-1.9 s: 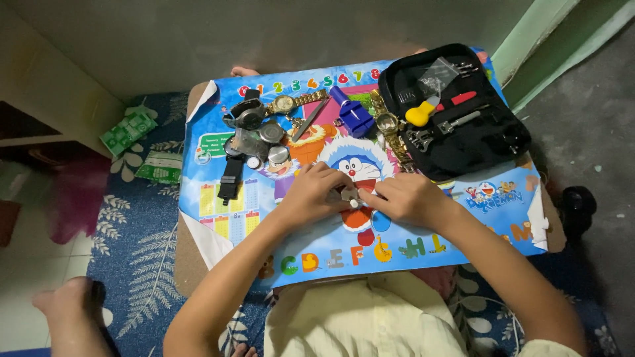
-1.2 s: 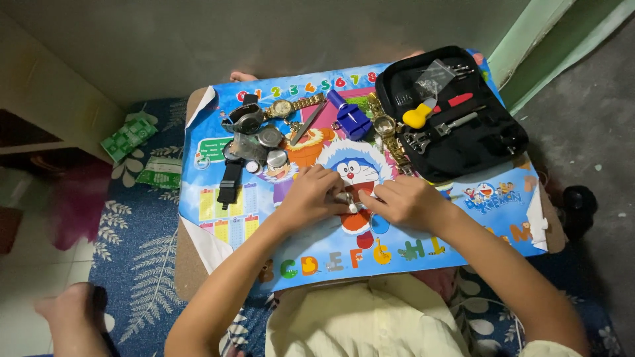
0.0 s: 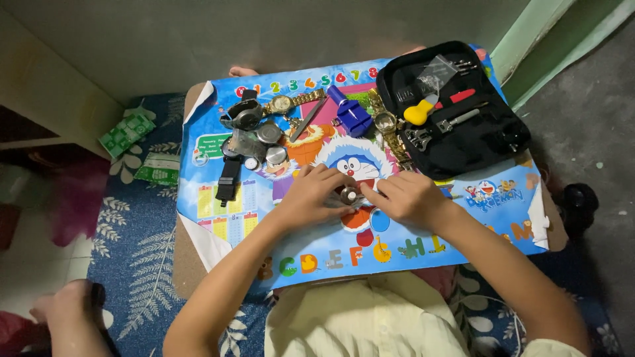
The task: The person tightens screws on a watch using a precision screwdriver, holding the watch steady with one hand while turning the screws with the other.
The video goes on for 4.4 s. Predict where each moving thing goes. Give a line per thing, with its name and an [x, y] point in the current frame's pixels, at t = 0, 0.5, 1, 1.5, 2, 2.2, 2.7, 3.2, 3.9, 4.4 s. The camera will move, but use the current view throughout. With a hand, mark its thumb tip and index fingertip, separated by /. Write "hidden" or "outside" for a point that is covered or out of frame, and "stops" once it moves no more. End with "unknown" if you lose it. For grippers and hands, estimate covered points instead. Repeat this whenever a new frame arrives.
right hand: [373, 188]/[360, 184] [370, 195]/[361, 191] [365, 201]/[359, 195] [362, 195]/[355, 186] [362, 192]/[353, 184] [366, 188]/[355, 179] [369, 186]/[357, 179] [372, 183]/[357, 178] [372, 186]/[357, 180] [370, 190]/[357, 182]

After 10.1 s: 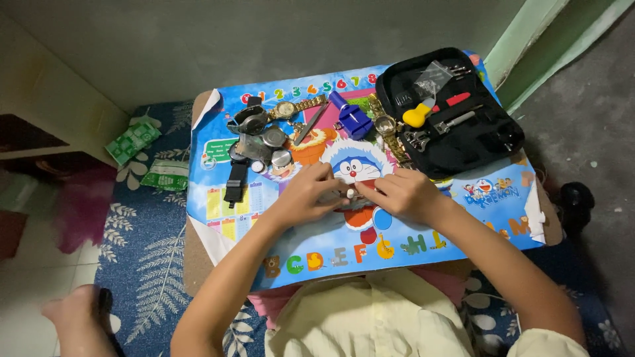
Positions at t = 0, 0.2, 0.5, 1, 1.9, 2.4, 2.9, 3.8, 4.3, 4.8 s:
thin metal tool with white tip: [369, 195] [369, 196] [370, 197] [363, 190] [385, 191] stops
left hand: [346, 204]/[343, 194] [347, 202]/[344, 193] [349, 206]/[346, 192] [344, 193]/[343, 185] [346, 206]/[346, 182] [355, 224]/[350, 166] [359, 224]/[350, 170] [356, 213]/[356, 173] stops
right hand: [370, 190]/[358, 184] [369, 191]/[357, 185] [369, 193]/[356, 187] [369, 186]/[355, 180] [386, 192]/[409, 199] [388, 192]/[413, 199] stops

